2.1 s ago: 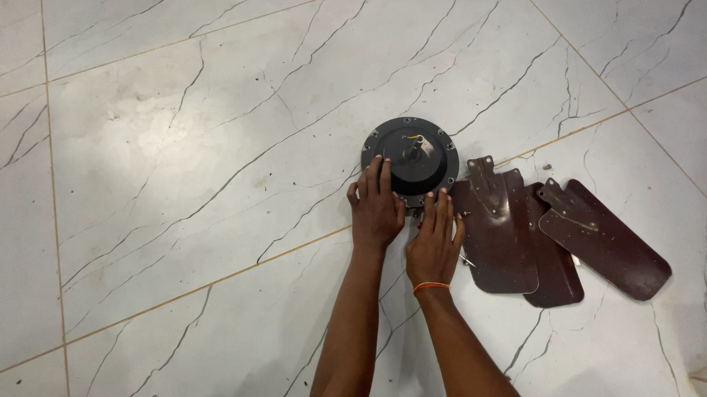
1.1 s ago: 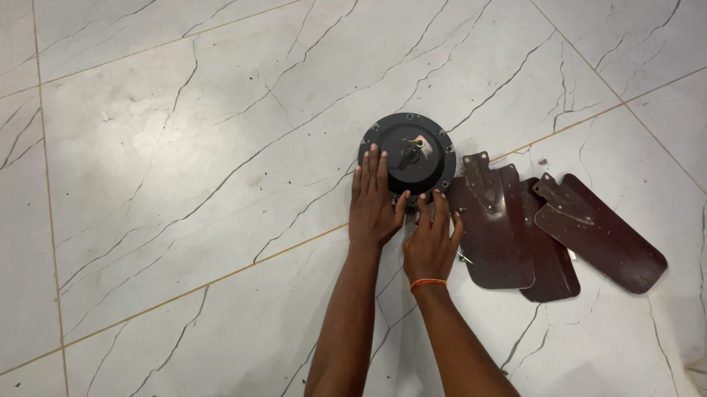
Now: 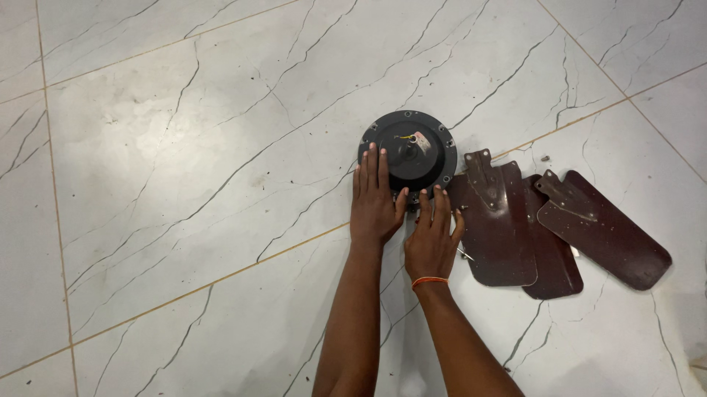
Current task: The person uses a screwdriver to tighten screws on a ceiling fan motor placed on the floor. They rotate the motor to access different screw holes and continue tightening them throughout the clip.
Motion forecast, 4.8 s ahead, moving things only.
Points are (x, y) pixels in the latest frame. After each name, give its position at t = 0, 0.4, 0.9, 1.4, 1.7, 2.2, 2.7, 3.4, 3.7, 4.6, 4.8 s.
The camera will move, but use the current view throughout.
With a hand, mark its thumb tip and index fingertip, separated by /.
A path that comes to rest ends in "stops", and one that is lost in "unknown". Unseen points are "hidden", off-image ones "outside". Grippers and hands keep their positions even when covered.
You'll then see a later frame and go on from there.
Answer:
left hand: (406, 188)/(381, 150) (409, 189)/(380, 150) (420, 196)/(379, 152) (420, 196)/(378, 153) (406, 192)/(379, 152) (400, 197)/(380, 154) (400, 196)/(383, 153) (400, 196)/(383, 152) (405, 190)/(382, 151) stops

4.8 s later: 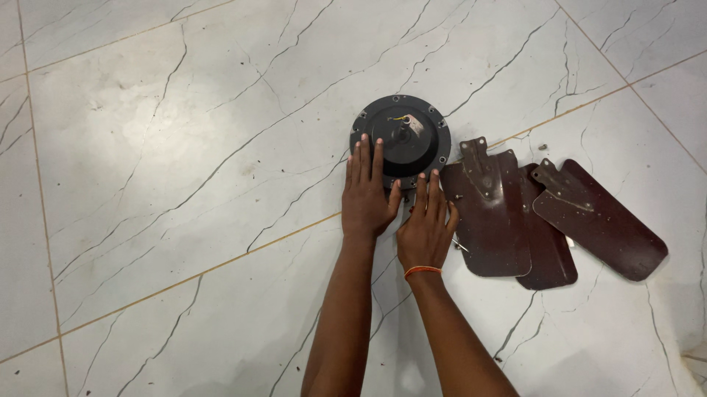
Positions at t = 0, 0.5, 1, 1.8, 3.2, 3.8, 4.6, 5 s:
clear-handled screwdriver with red cap: hidden hidden hidden hidden hidden hidden (449, 190) (457, 162)
right hand: (417, 210)/(424, 177) (419, 213)/(432, 180) (418, 210)/(431, 182) (418, 211)/(431, 182) (419, 209)/(436, 178) (416, 211)/(435, 176) (439, 188)/(438, 180) (450, 152)/(442, 158)

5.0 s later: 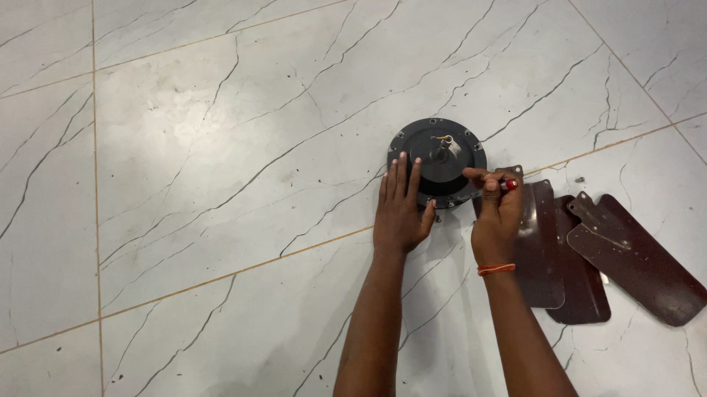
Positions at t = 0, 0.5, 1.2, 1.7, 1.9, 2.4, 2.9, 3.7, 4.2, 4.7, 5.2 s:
clear-handled screwdriver with red cap: (499, 185) (486, 187) (484, 184) (481, 181) (487, 185) (470, 213) (476, 210) (477, 210) (476, 210) (462, 217) (467, 213)
right hand: (493, 175)/(484, 180) (468, 181)/(471, 184) (461, 183)/(459, 161) (477, 186)/(475, 171) (474, 195)/(486, 172) (463, 215)/(496, 206) (467, 214)/(506, 204) (470, 209)/(511, 199) (466, 214)/(506, 204) (461, 219)/(465, 219) (475, 219)/(485, 212)

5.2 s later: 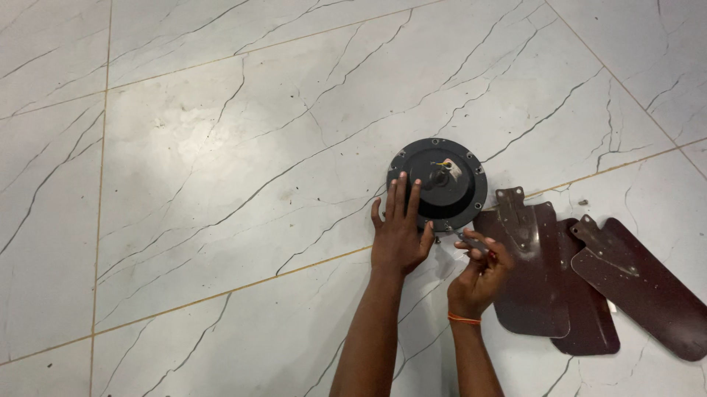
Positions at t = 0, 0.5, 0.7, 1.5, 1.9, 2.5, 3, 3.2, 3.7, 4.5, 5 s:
clear-handled screwdriver with red cap: (468, 240) (457, 243) (486, 243) (486, 251) (482, 248) (477, 247) (469, 249) (466, 251) (466, 253) (476, 246) (472, 242)
right hand: (476, 247)/(486, 240) (460, 247)/(473, 241) (503, 250)/(522, 248) (502, 254)/(515, 250) (498, 256)/(511, 249) (484, 256)/(507, 240) (462, 251)/(481, 247) (460, 256)/(474, 246) (459, 249)/(468, 248) (480, 246)/(503, 243) (477, 238)/(489, 239)

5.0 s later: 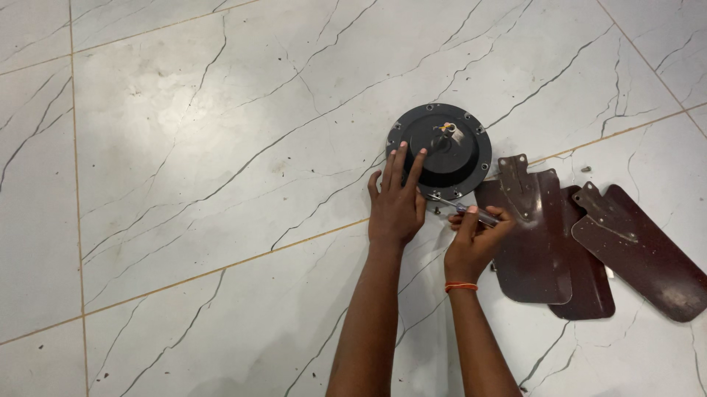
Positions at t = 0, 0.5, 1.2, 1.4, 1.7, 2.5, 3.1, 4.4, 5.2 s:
clear-handled screwdriver with red cap: (467, 211) (460, 201) (465, 199) (465, 197) (475, 191) (466, 180) (466, 180) (469, 182) (460, 182)
left hand: (414, 193)/(421, 151) (424, 190)/(423, 150) (429, 193)/(429, 158) (429, 192)/(423, 155) (427, 186)/(410, 148) (429, 191)/(421, 157) (431, 186)/(417, 151) (428, 185)/(406, 150) (435, 196)/(434, 163)
right hand: (473, 206)/(484, 207) (462, 201)/(474, 201) (467, 197)/(482, 199) (469, 198)/(484, 197) (478, 201)/(496, 194) (466, 194)/(469, 200) (460, 196)/(472, 183) (468, 197)/(469, 200) (459, 193)/(463, 202)

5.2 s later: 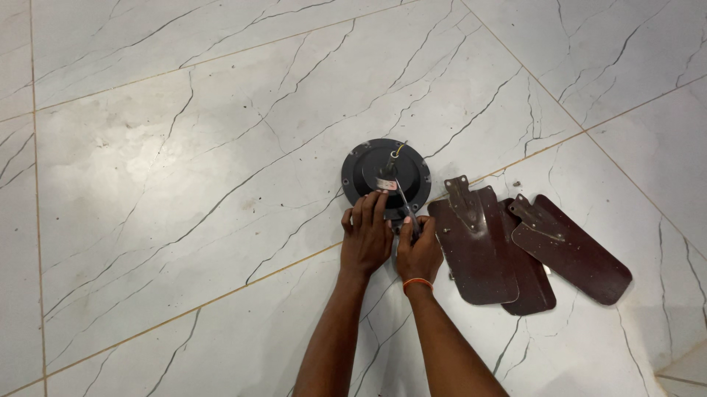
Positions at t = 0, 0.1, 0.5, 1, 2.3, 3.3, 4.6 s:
left hand: (388, 223)/(382, 194) (388, 223)/(381, 193) (387, 219)/(376, 189) (385, 213)/(361, 182) (387, 213)/(360, 182) (404, 231)/(412, 211) (395, 221)/(387, 190)

